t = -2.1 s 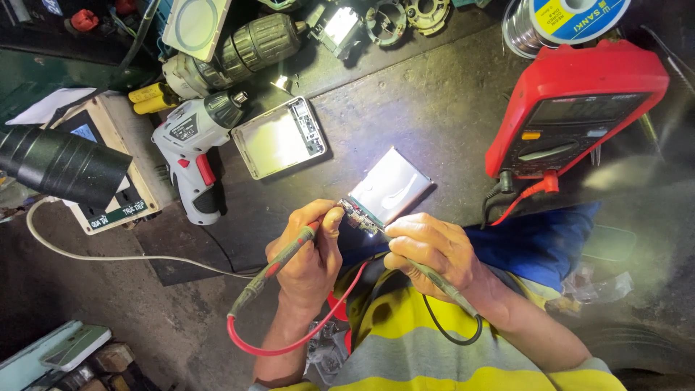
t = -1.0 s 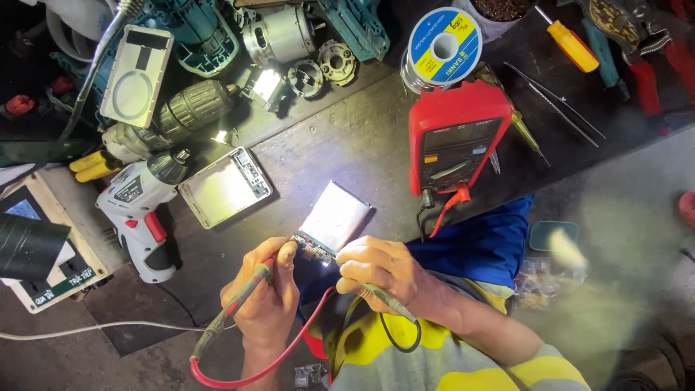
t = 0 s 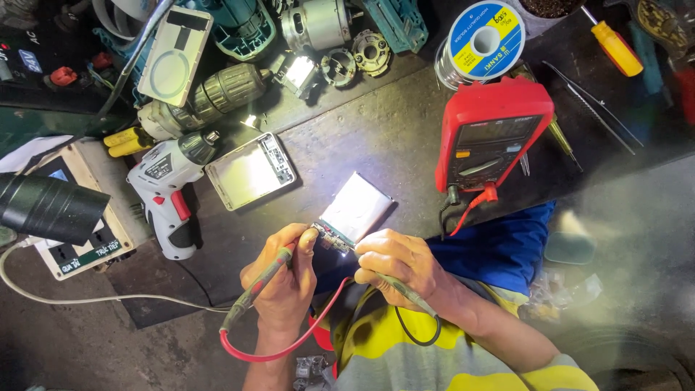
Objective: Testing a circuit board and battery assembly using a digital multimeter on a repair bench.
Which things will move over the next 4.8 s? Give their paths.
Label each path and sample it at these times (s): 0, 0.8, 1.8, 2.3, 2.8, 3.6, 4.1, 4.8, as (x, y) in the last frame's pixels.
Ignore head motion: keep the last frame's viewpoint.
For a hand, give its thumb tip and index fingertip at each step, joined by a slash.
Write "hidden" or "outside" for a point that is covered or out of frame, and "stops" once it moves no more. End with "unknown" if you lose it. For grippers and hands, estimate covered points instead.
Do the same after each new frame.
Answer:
red multimeter probe: (261, 283) (260, 285) (244, 296) (259, 315) (252, 317) (247, 313) (249, 312) (260, 300)
left hand: (304, 236)/(304, 235) (303, 236)/(306, 234) (294, 239)/(296, 232) (301, 252)/(301, 245) (300, 250)/(298, 242) (300, 249)/(295, 241) (300, 246)/(296, 239) (302, 252)/(302, 243)

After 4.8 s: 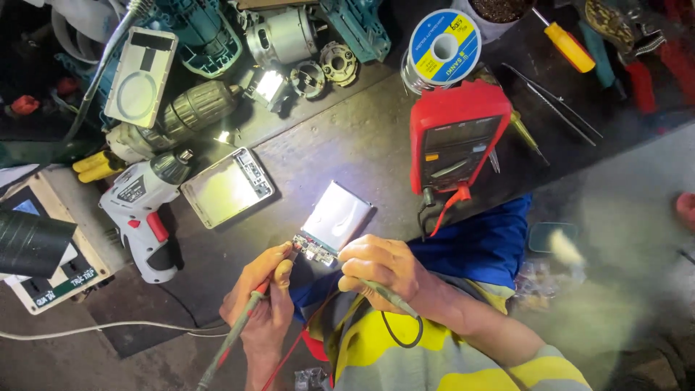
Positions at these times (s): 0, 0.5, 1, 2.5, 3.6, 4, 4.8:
red multimeter probe: (242, 318) (236, 332) (238, 336) (236, 336) (241, 322) (237, 330) (237, 332)
black multimeter probe: (388, 294) (404, 284) (375, 283) (361, 287) stops
right hand: (341, 279)/(346, 270) (341, 284)/(338, 271) (324, 274)/(326, 263) (315, 273)/(313, 271) (321, 272)/(319, 265) (330, 274)/(317, 269) (319, 274)/(312, 271)

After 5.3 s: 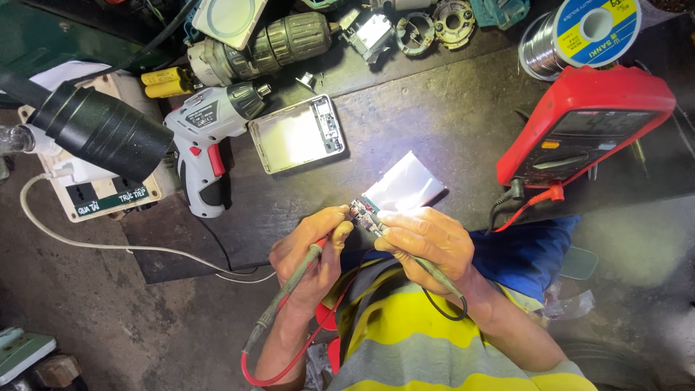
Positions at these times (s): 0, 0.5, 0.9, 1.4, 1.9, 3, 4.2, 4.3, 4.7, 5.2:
black multimeter probe: (432, 269) (432, 271) (431, 270) (433, 269) (433, 268) (432, 268) (443, 273) (445, 274) (459, 264) (462, 257)
right hand: (383, 243)/(380, 239) (385, 244)/(380, 240) (389, 242)/(386, 235) (386, 242)/(381, 241) (382, 243)/(380, 239) (380, 242)/(379, 238) (387, 247)/(396, 237) (389, 249)/(398, 238) (408, 250)/(416, 236) (413, 243)/(418, 234)

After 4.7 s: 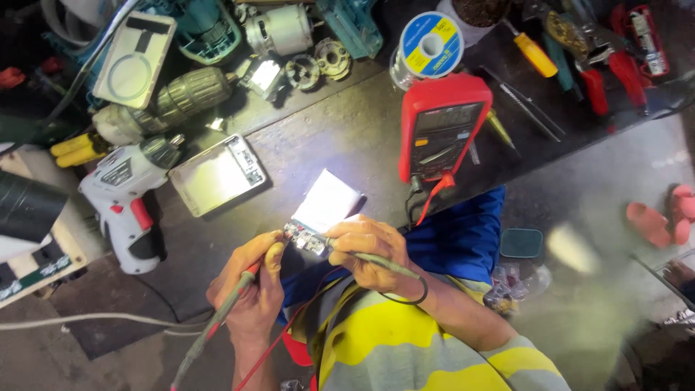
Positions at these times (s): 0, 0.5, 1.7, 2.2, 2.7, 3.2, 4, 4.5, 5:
red multimeter probe: (224, 311) (226, 308) (300, 359) (278, 366) (316, 347) (367, 211) (397, 189) (378, 176) (374, 171)
black multimeter probe: (379, 261) (381, 254) (394, 278) (448, 279) (502, 226) (490, 191) (465, 192) (458, 181) (461, 182)
left hand: (274, 248)/(275, 242) (269, 246)/(267, 248) (286, 322)/(273, 315) (273, 330)/(259, 303) (321, 299)/(304, 299) (404, 144)/(388, 129) (426, 118)/(429, 137) (431, 117)/(418, 132) (430, 118)/(417, 128)
right hand: (333, 259)/(337, 245) (337, 252)/(342, 243) (376, 282)/(377, 272) (419, 287)/(429, 285) (470, 197)/(497, 206) (445, 169)/(469, 179) (437, 161)/(455, 179) (450, 180)/(440, 185) (449, 189)/(443, 186)

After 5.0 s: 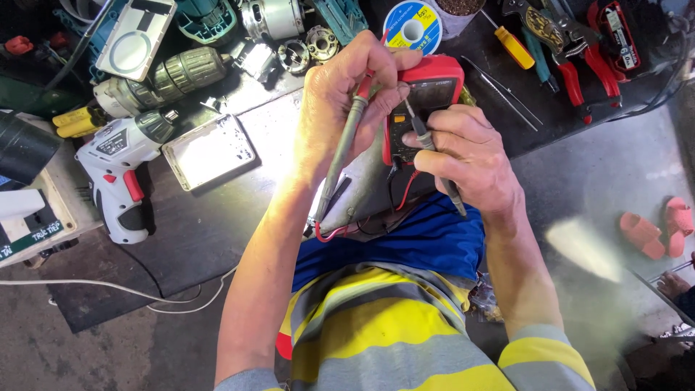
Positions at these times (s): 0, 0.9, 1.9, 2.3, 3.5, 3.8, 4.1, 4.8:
red multimeter probe: (347, 135) (348, 141) (360, 155) stops
black multimeter probe: (433, 155) (507, 181) (437, 170) (437, 169) (448, 170) stops
left hand: (400, 85)/(385, 92) (392, 88)/(393, 90) (416, 119)/(404, 98) (410, 119)/(398, 106) (417, 117)/(402, 105) (419, 118)/(405, 102) stops
right hand: (421, 160)/(418, 161) (464, 163)/(492, 180) (419, 145)/(417, 164) (421, 150)/(417, 166) (420, 149)/(427, 165) (417, 144)/(424, 158) stops

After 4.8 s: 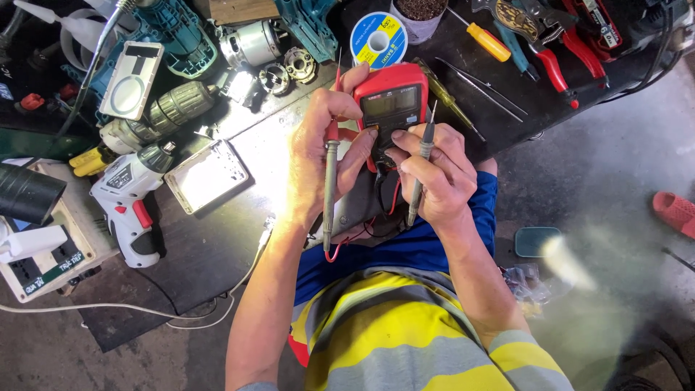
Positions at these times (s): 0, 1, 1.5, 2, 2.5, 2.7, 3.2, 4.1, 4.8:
red multimeter probe: (331, 168) (271, 207) (194, 313) (187, 302) (189, 295) stops
black multimeter probe: (421, 167) (463, 224) (379, 225) (316, 206) (310, 200) stops
left hand: (380, 123)/(363, 109) (292, 143)/(292, 124) (222, 259)/(229, 231) (229, 254)/(229, 238) (238, 249)/(237, 236) (238, 246)/(239, 236) stops
right hand: (389, 148)/(400, 164) (434, 211)/(453, 219) (338, 228)/(332, 216) (278, 220)/(291, 208) (270, 214)/(288, 206) stops

